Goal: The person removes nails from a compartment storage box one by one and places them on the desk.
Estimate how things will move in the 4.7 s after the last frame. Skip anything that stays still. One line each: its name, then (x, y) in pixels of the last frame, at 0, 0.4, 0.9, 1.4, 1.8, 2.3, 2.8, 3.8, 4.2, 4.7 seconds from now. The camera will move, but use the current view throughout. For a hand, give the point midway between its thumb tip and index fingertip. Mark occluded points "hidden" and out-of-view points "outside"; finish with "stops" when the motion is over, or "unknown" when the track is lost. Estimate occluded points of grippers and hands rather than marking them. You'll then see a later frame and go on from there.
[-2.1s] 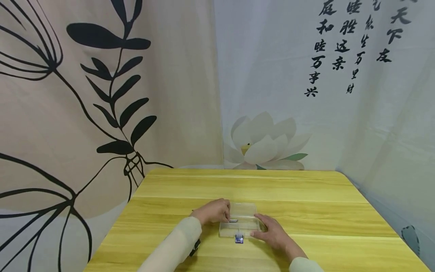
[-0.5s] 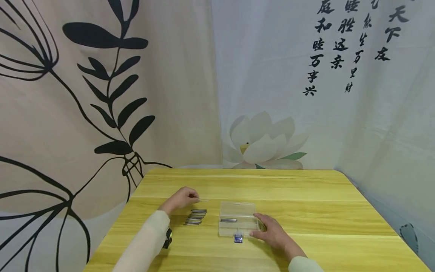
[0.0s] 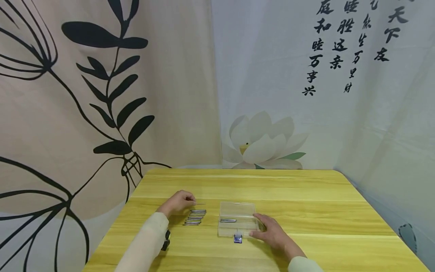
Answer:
left hand: (191, 203) (191, 205) (191, 207) (190, 207) (190, 202) (199, 196) (211, 198) (220, 213) (221, 218) (222, 219)

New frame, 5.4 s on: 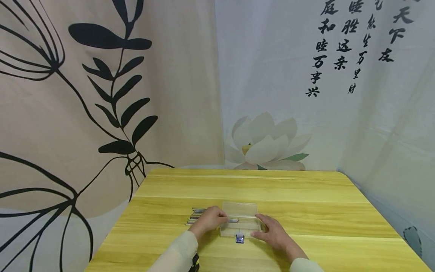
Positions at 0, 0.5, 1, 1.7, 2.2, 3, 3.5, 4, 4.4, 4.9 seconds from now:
thin metal nail: hidden hidden hidden hidden hidden (233, 221) (236, 214) (226, 201) (217, 203) (207, 204)
left hand: (225, 221) (224, 220) (224, 220) (224, 220) (224, 221) (229, 222) (229, 215) (219, 204) (210, 203) (200, 204)

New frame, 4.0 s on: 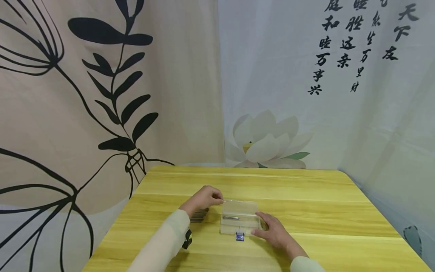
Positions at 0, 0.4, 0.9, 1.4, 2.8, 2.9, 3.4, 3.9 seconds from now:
thin metal nail: (226, 199) (218, 201) (207, 202) (199, 209) (194, 224) (194, 225) (194, 226) (189, 227)
left hand: (220, 202) (210, 201) (200, 202) (192, 208) (188, 223) (188, 224) (188, 224) (192, 216)

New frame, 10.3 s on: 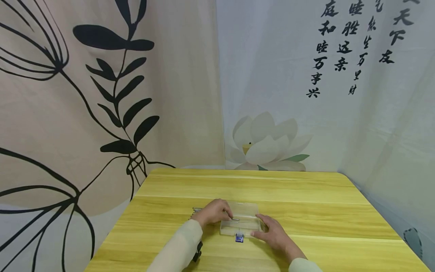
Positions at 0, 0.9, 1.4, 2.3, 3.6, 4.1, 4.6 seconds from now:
thin metal nail: hidden (235, 219) (235, 219) (235, 211) (209, 206) (200, 211) (195, 220)
left hand: (228, 219) (230, 222) (230, 222) (229, 211) (205, 206) (193, 212) (189, 220)

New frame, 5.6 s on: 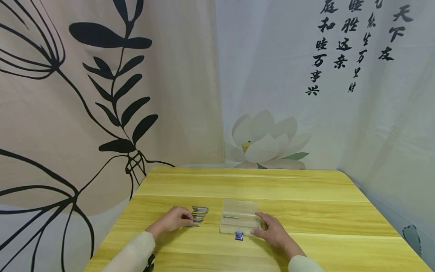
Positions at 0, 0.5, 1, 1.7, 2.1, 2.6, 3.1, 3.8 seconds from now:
left hand: (189, 222) (190, 217) (200, 209) (220, 203) (227, 207) (229, 211) (230, 215) (229, 217)

